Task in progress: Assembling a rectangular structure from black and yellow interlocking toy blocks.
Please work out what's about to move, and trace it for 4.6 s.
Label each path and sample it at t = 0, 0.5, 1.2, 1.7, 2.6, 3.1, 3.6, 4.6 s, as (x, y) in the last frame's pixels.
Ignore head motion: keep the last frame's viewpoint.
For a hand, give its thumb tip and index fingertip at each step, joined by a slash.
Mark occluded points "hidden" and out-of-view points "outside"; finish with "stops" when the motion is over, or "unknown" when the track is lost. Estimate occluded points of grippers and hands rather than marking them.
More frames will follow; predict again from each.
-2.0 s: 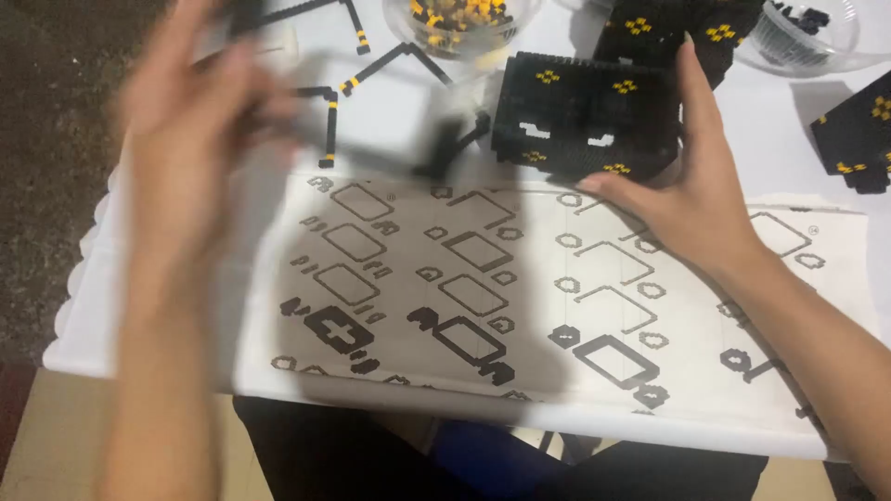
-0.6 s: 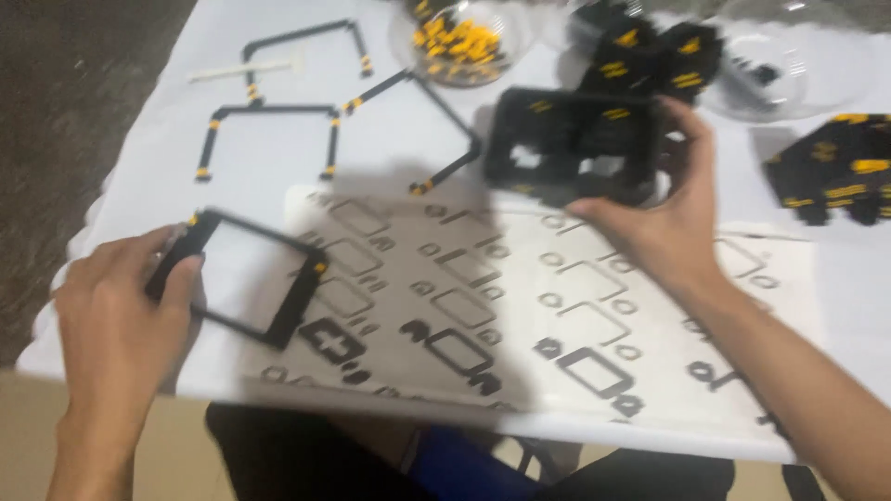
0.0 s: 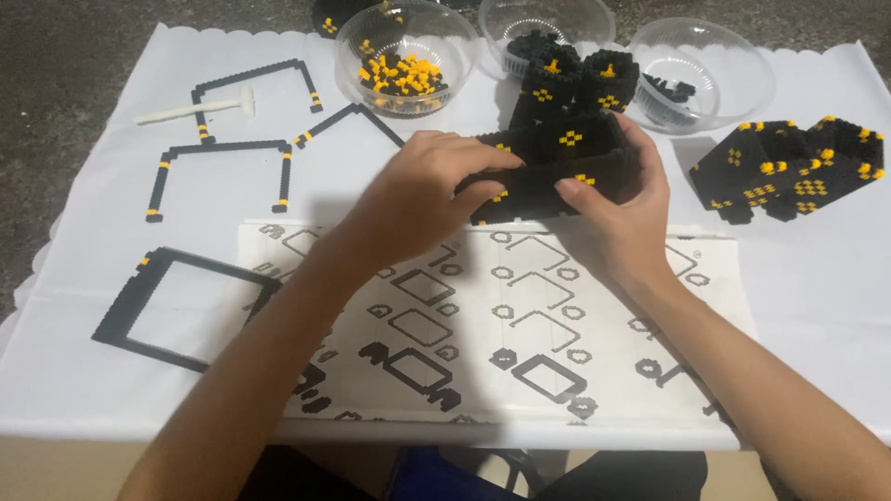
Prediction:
black block box with yellow flower patterns: (554, 170) (550, 179) (556, 181) (576, 154) (561, 174) (556, 174) (557, 176) (563, 171)
left hand: (497, 186)/(515, 164) (503, 192)/(523, 173) (503, 197)/(520, 175) (522, 190)/(523, 150) (507, 211)/(524, 177) (500, 213)/(516, 165) (496, 217)/(513, 163) (505, 206)/(519, 145)
right hand: (563, 184)/(610, 118) (560, 193)/(587, 120) (558, 195)/(613, 111) (574, 185)/(542, 167) (550, 205)/(549, 174) (553, 202)/(552, 169) (548, 212)/(558, 175) (562, 207)/(555, 176)

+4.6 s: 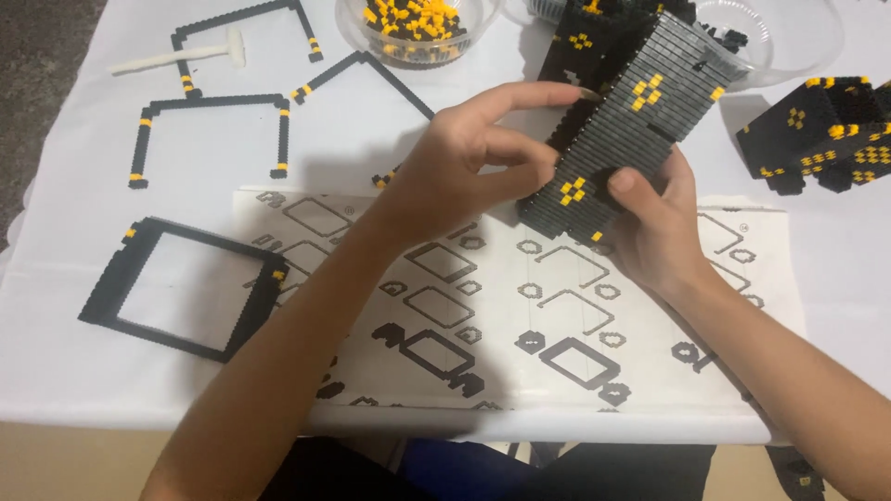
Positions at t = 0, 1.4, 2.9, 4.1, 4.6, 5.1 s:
black block box with yellow flower patterns: (622, 128) (625, 125) (581, 117) (610, 127) (611, 110) (562, 139)
left hand: (554, 170)/(573, 95) (566, 214)/(566, 183) (517, 113)/(555, 44) (491, 158)/(508, 88) (489, 142)/(493, 61) (459, 146)/(444, 44)
right hand: (616, 172)/(603, 135) (661, 146)/(598, 123) (682, 146)/(580, 87) (584, 202)/(721, 81) (670, 143)/(671, 112) (622, 175)/(590, 92)

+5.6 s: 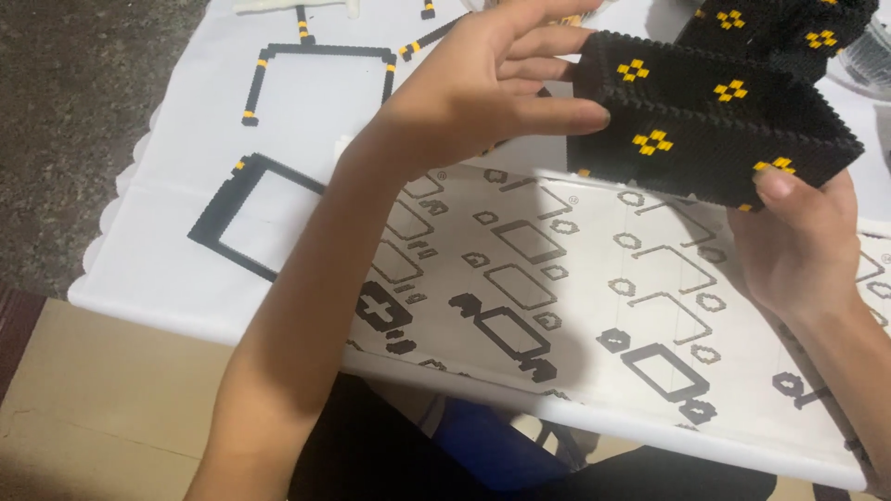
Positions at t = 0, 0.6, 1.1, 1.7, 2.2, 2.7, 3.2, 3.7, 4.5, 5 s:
black block box with yellow flower patterns: (710, 120) (705, 121) (707, 121) (710, 122) (709, 127) (706, 129) (706, 126) (704, 126) (707, 126) (693, 128)
left hand: (596, 121)/(592, 1) (599, 118)/(604, 0) (598, 114)/outside (599, 119)/(610, 1) (599, 117)/(607, 10) (598, 123)/(608, 17) (604, 125)/(610, 16) (603, 128)/(612, 12) (596, 124)/(608, 27) (589, 126)/(605, 30)
right hand: (761, 177)/(747, 100) (759, 177)/(742, 112) (763, 177)/(746, 113) (762, 179)/(744, 115) (763, 172)/(740, 116) (755, 178)/(740, 120) (743, 182)/(740, 131) (741, 180)/(736, 122) (763, 165)/(729, 112) (745, 177)/(728, 123)

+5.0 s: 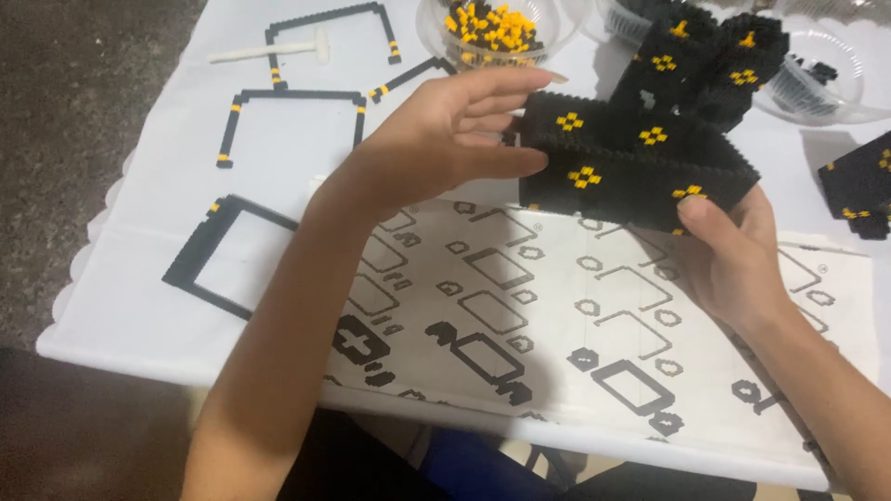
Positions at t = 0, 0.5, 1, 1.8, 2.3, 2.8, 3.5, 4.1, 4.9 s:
black block box with yellow flower patterns: (633, 163) (628, 166) (629, 165) (624, 168) (621, 168) (617, 165) (613, 163) (629, 163) (617, 168)
left hand: (540, 166)/(550, 81) (538, 167)/(548, 85) (537, 163)/(552, 90) (537, 167)/(553, 95) (532, 172)/(550, 96) (528, 171)/(542, 85) (524, 151)/(533, 81) (544, 155)/(554, 102) (524, 164)/(543, 98)
right hand: (683, 204)/(667, 156) (680, 204)/(662, 153) (688, 208)/(664, 156) (666, 212)/(659, 164) (660, 216)/(658, 165) (658, 219)/(657, 168) (677, 210)/(650, 166) (687, 192)/(651, 149) (676, 205)/(651, 159)

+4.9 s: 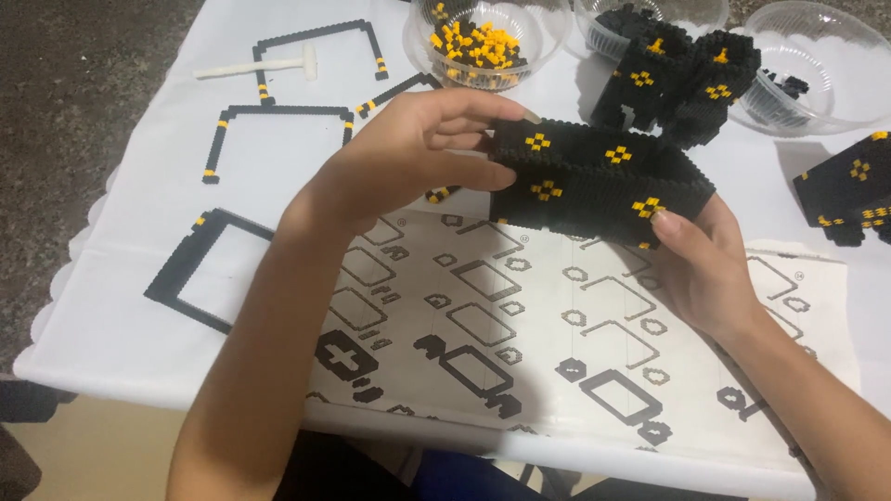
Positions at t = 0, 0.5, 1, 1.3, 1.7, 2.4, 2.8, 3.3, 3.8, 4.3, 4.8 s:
black block box with yellow flower patterns: (597, 182) (591, 184) (588, 181) (588, 180) (588, 178) (591, 177) (594, 177) (593, 171) (597, 172) (576, 161) (570, 176)
left hand: (506, 180)/(524, 115) (503, 177)/(522, 119) (499, 188)/(522, 110) (504, 187)/(519, 95) (504, 185)/(516, 80) (506, 180)/(517, 80) (514, 180)/(527, 85) (510, 196)/(523, 92) (513, 191)/(527, 94) (498, 205)/(517, 78) (470, 179)/(487, 88)
right hand: (656, 218)/(631, 173) (650, 220)/(626, 178) (647, 214)/(628, 177) (645, 216)/(630, 178) (648, 213)/(631, 174) (650, 213)/(633, 174) (651, 215)/(641, 166) (655, 204)/(635, 164) (661, 204)/(638, 166) (622, 222)/(645, 136) (610, 231)/(612, 151)

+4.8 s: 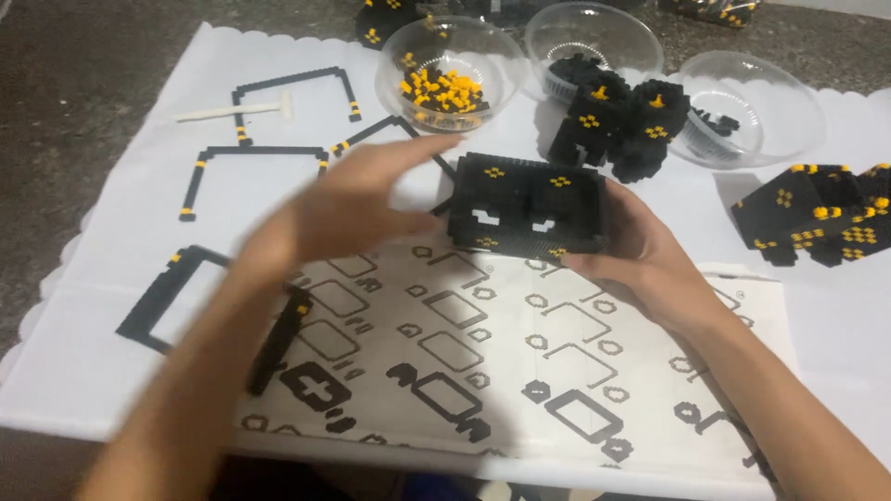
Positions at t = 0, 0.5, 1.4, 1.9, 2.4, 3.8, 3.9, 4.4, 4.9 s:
black block box with yellow flower patterns: (529, 209) (527, 210) (546, 199) stops
closed rectangular black block frame: (212, 320) (221, 323) (316, 244) (523, 218) (522, 204) (539, 184) (548, 187) (590, 202) (558, 230)
left hand: (437, 214)/(450, 132) (139, 355)/(246, 248) (329, 200)/(327, 172) (522, 170)/(528, 152) (508, 142)/(517, 128) (598, 216)/(612, 211) (601, 207)/(608, 203) (551, 159)/(544, 134) (534, 160)/(522, 142)
right hand: (567, 259)/(566, 186) (567, 263)/(562, 185) (581, 252)/(624, 162) (611, 245)/(629, 204) (622, 237)/(602, 208) (657, 226)/(616, 184) (659, 224)/(624, 172) (660, 242)/(644, 238) (649, 234)/(634, 248)

